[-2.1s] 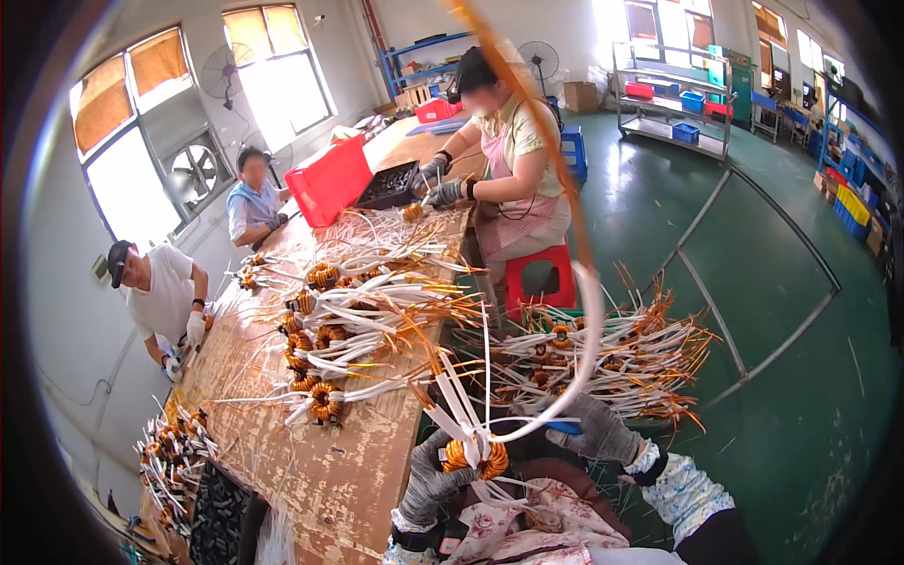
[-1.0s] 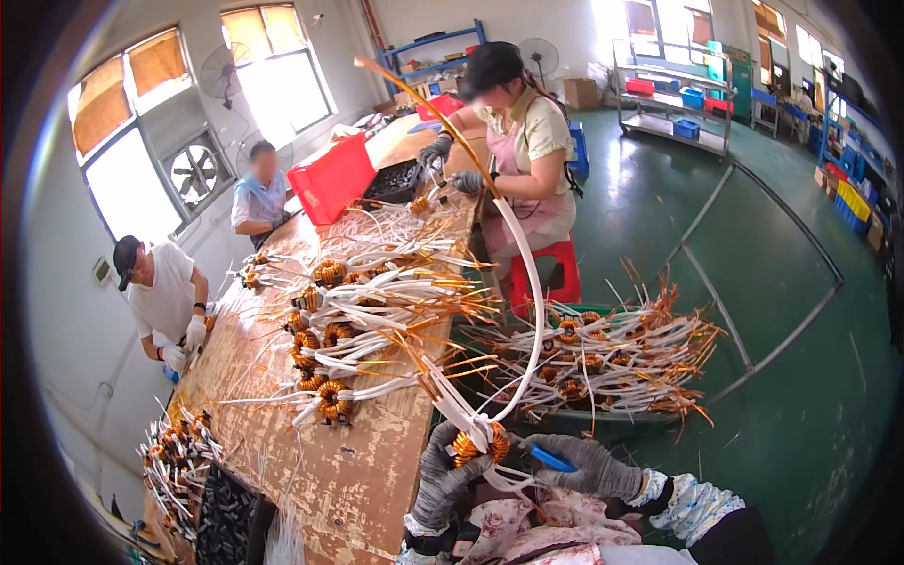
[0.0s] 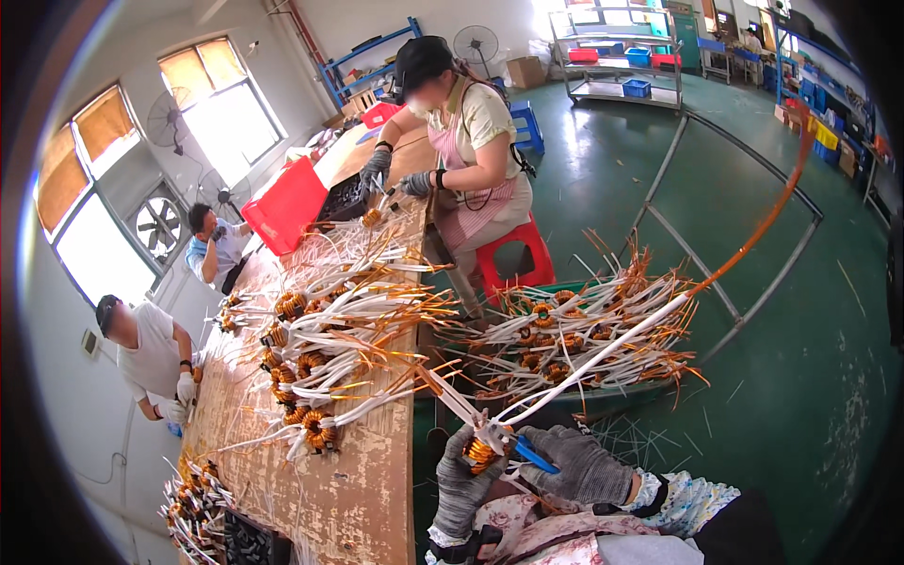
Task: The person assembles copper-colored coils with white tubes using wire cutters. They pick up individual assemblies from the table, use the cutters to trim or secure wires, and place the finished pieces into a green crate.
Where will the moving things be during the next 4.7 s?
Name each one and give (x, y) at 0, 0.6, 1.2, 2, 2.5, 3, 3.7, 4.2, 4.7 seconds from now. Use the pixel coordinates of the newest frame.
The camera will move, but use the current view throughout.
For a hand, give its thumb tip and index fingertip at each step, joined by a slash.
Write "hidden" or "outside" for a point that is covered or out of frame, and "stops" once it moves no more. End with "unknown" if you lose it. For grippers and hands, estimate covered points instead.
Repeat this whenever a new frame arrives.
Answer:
blue-handled wire cutters: (528, 452) (533, 460) (511, 503) (511, 509) (514, 509) (519, 500) (551, 443) (550, 441) (554, 371)
copper coil with white tubes: (484, 451) (452, 442) (422, 463) (433, 471) (443, 474) (440, 459) (305, 413) (288, 408) (288, 408)
left hand: (511, 456)/(478, 429) (465, 452)/(438, 419) (403, 487)/(397, 459) (405, 473)/(389, 441) (385, 464)/(421, 453) (431, 465)/(418, 440) (341, 401)/(303, 383) (348, 396)/(329, 374) (450, 428)/(428, 386)
right hand: (521, 470)/(529, 426) (549, 468)/(523, 474) (516, 476)/(484, 504) (516, 474)/(487, 516) (518, 484)/(492, 521) (518, 514)/(520, 513) (548, 453)/(546, 453) (546, 448)/(547, 448) (547, 380)/(550, 369)

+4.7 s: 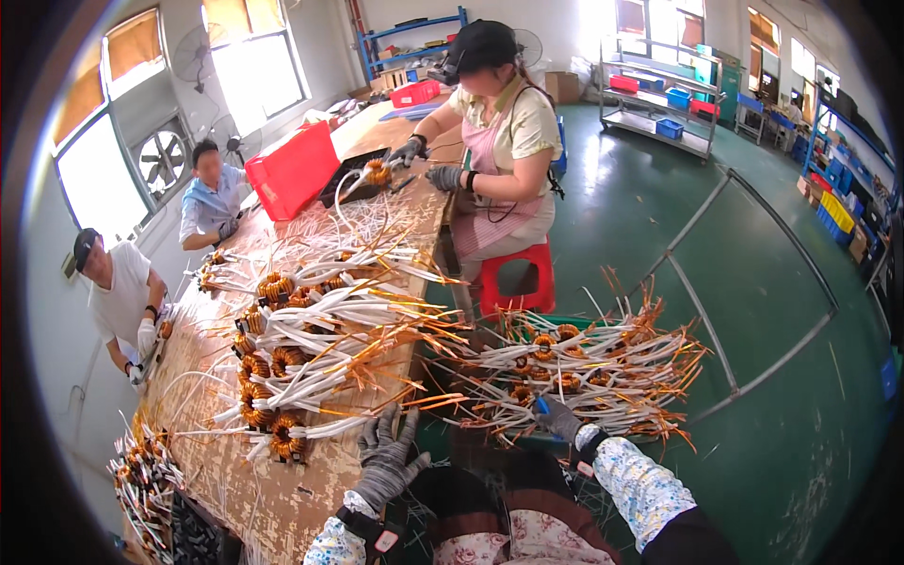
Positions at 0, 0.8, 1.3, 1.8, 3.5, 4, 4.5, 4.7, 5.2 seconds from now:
blue-handled wire cutters: (542, 405) (556, 362) (713, 402) (523, 454) (535, 501) (555, 489) (659, 497) (597, 536) (531, 539)
copper coil with white tubes: hidden hidden (631, 428) (465, 532) (464, 517) (508, 548) (599, 437) (512, 495) (480, 439)
left hand: (429, 456)/(413, 408) (440, 446)/(428, 405) (458, 445)/(434, 397) (494, 558)/(462, 499) (495, 539)/(462, 490) outside/(516, 499) (563, 546)/(552, 475) (541, 538)/(527, 473) (411, 383)/(469, 412)
right hand: (534, 414)/(539, 403) (541, 368)/(544, 355) (708, 397)/(702, 391) (506, 448)/(489, 448) (518, 498)/(517, 479) (562, 531)/(514, 492) (719, 463)/(696, 434) (610, 527)/(607, 496) (520, 545)/(510, 517)

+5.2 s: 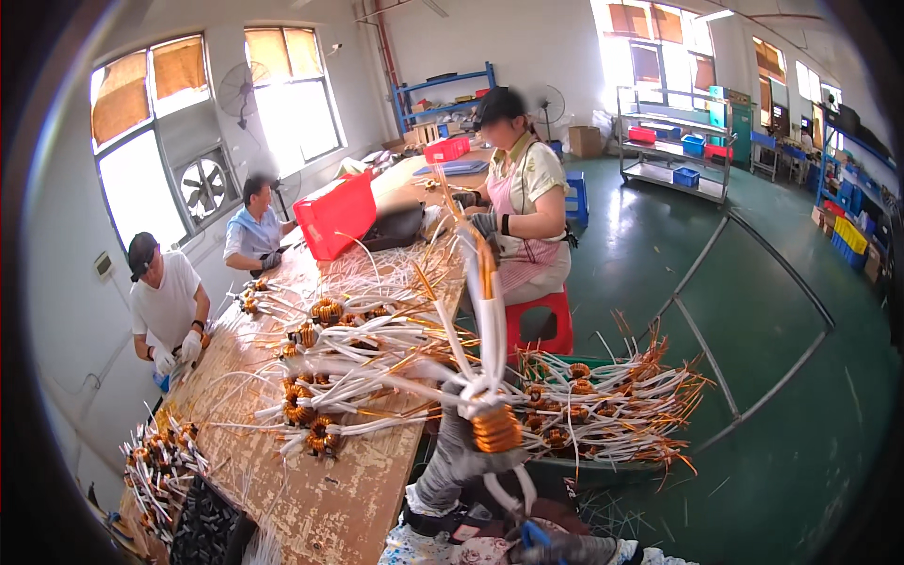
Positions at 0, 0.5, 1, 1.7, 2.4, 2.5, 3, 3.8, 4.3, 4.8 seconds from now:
blue-handled wire cutters: (534, 535) (530, 479) (524, 488) (537, 479) (537, 481) (541, 487) (583, 478) (572, 493) (579, 434) (615, 365)
copper coil with white tubes: (494, 427) (464, 487) (469, 498) (480, 497) (487, 497) (490, 501) (422, 457) (309, 348) stops
left hand: (445, 375)/(487, 396) (485, 506)/(455, 453) (492, 515)/(470, 462) (506, 513)/(481, 461) (511, 515)/(492, 466) (509, 515)/(492, 469) (432, 472)/(408, 423) (505, 499)/(510, 487) (486, 513)/(494, 506) (487, 513)/(494, 506)
right hand: (523, 540)/(516, 515) (531, 490)/(532, 456) (526, 496)/(522, 462) (538, 484)/(537, 456) (542, 484)/(535, 460) (541, 491)/(535, 469) (585, 457)/(568, 463) (565, 477)/(560, 481) (571, 436)/(579, 438) (600, 362)/(610, 360)

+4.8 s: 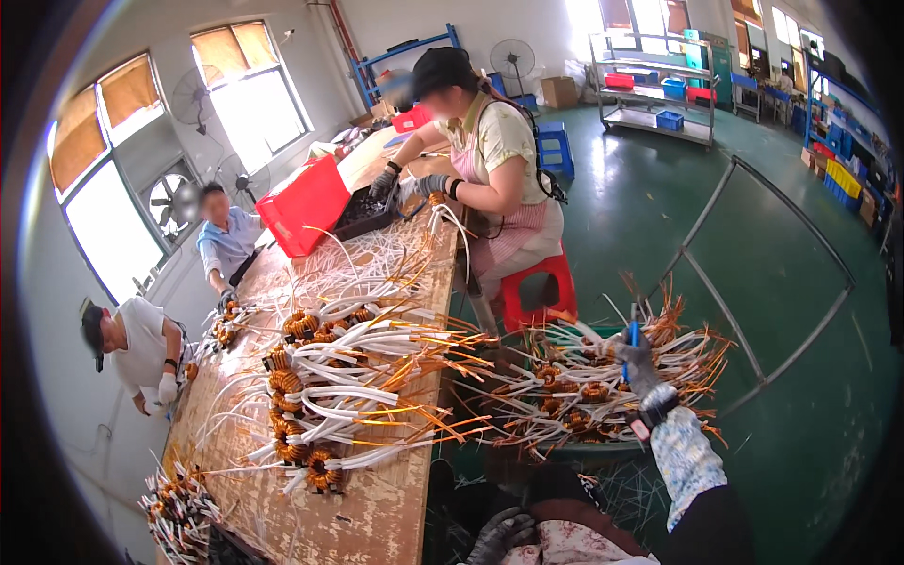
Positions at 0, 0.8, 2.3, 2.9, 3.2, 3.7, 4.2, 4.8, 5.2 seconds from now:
blue-handled wire cutters: (631, 343) (613, 516) (530, 517) (542, 519) (549, 506) (521, 510) (583, 493) (530, 563) (538, 556)
copper coil with white tubes: (595, 391) hidden (483, 535) (494, 540) (493, 540) (496, 537) (504, 532) (471, 502) (475, 509)
left hand: (511, 521)/(516, 509) (514, 516)/(502, 485) (502, 543)/(487, 511) (515, 552)/(487, 507) (516, 551)/(493, 508) (519, 544)/(494, 506) (526, 536)/(504, 500) (476, 506)/(440, 468) (486, 514)/(448, 475)
right hand: (614, 341)/(625, 338) (524, 541)/(576, 539) (538, 526)/(536, 491) (559, 525)/(545, 496) (563, 515)/(552, 486) (552, 504)/(536, 483) (579, 502)/(570, 511) (537, 539)/(507, 556) (536, 531)/outside

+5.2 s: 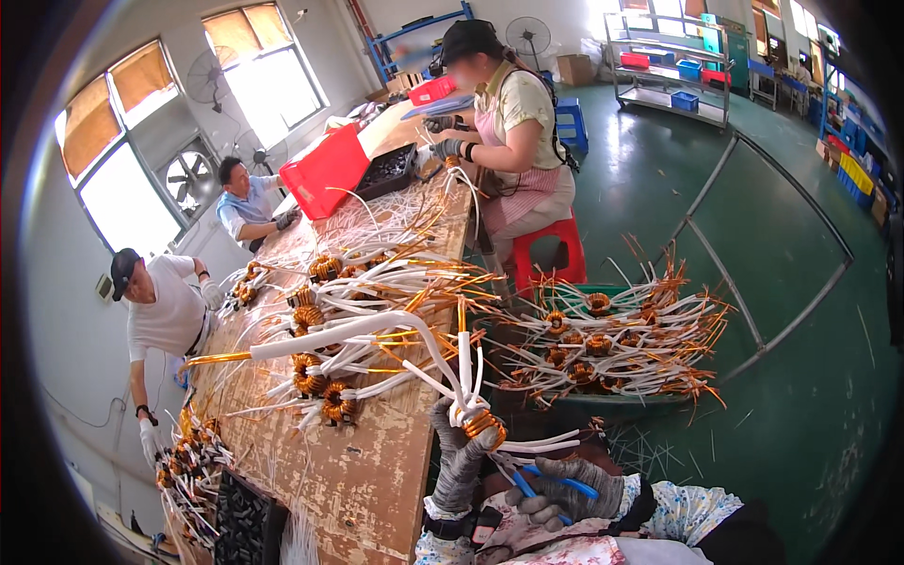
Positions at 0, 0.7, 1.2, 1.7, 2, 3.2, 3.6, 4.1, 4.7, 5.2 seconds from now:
blue-handled wire cutters: (540, 483) (554, 378) (422, 523) (462, 400) (580, 369) (586, 380) (575, 335) (590, 338) (619, 386) (683, 388)
copper coil with white tubes: (482, 428) (498, 451) (495, 474) (492, 496) (332, 429) (310, 317) stops
copper coil with white tubes: hidden hidden hidden hidden hidden hidden hidden hidden (576, 385) (601, 341)
left hand: (492, 429)/(458, 395) (514, 460)/(489, 417) (517, 492)/(506, 458) (497, 487)/(494, 461) (314, 419)/(338, 399) (298, 339)/(279, 331) (293, 346)/(273, 335) (303, 347)/(280, 335) (314, 346)/(289, 330) (540, 380)/(577, 372)
right hand: (539, 455)/(512, 492) (518, 421)/(532, 367) (455, 529)/(403, 486) (453, 422)/(457, 427) (563, 390)/(556, 377) (574, 386)/(583, 377) (577, 339)/(584, 334) (588, 351)/(598, 340) (608, 393)/(614, 391) (654, 441)/(660, 407)

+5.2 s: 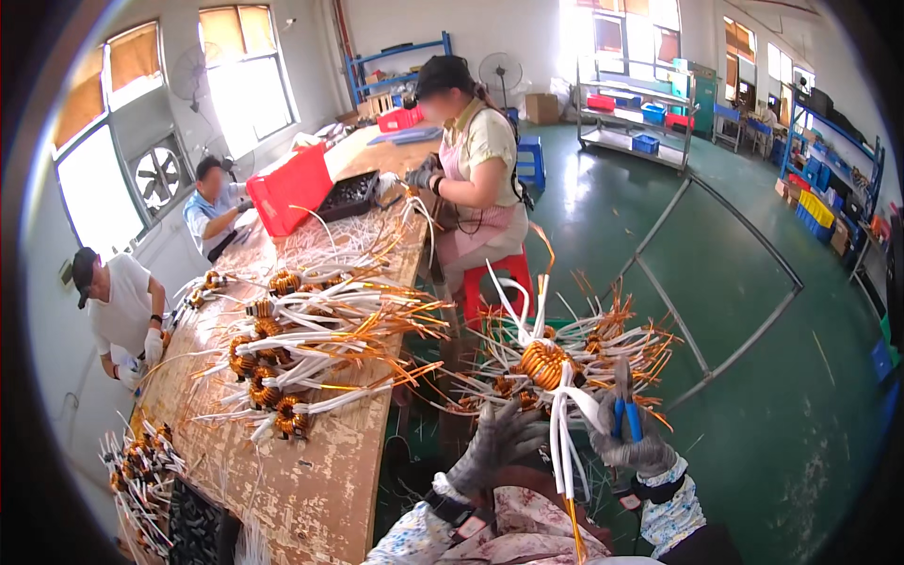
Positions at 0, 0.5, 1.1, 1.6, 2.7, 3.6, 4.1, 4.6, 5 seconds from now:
blue-handled wire cutters: (624, 407) (524, 445) (531, 455) (490, 456) (524, 437) (534, 434) (462, 482) (473, 470) (523, 450)
copper coil with white tubes: (545, 364) (459, 370) (433, 438) (425, 464) (448, 456) (452, 453) (392, 420) (420, 425) (323, 352)
left hand: (488, 400)/(523, 395) (454, 379)/(458, 357) (461, 444)/(428, 414) (456, 466)/(411, 421) (476, 460)/(442, 417) (480, 452)/(447, 415) (415, 422)/(360, 393) (448, 429)/(396, 398) (303, 339)/(303, 329)
right hand: (598, 454)/(602, 424) (507, 472)/(517, 418) (518, 465)/(517, 437) (492, 468)/(493, 425) (529, 447)/(533, 408) (522, 443)/(517, 426) (478, 471)/(444, 491) (484, 467)/(465, 488) (514, 463)/(514, 466)

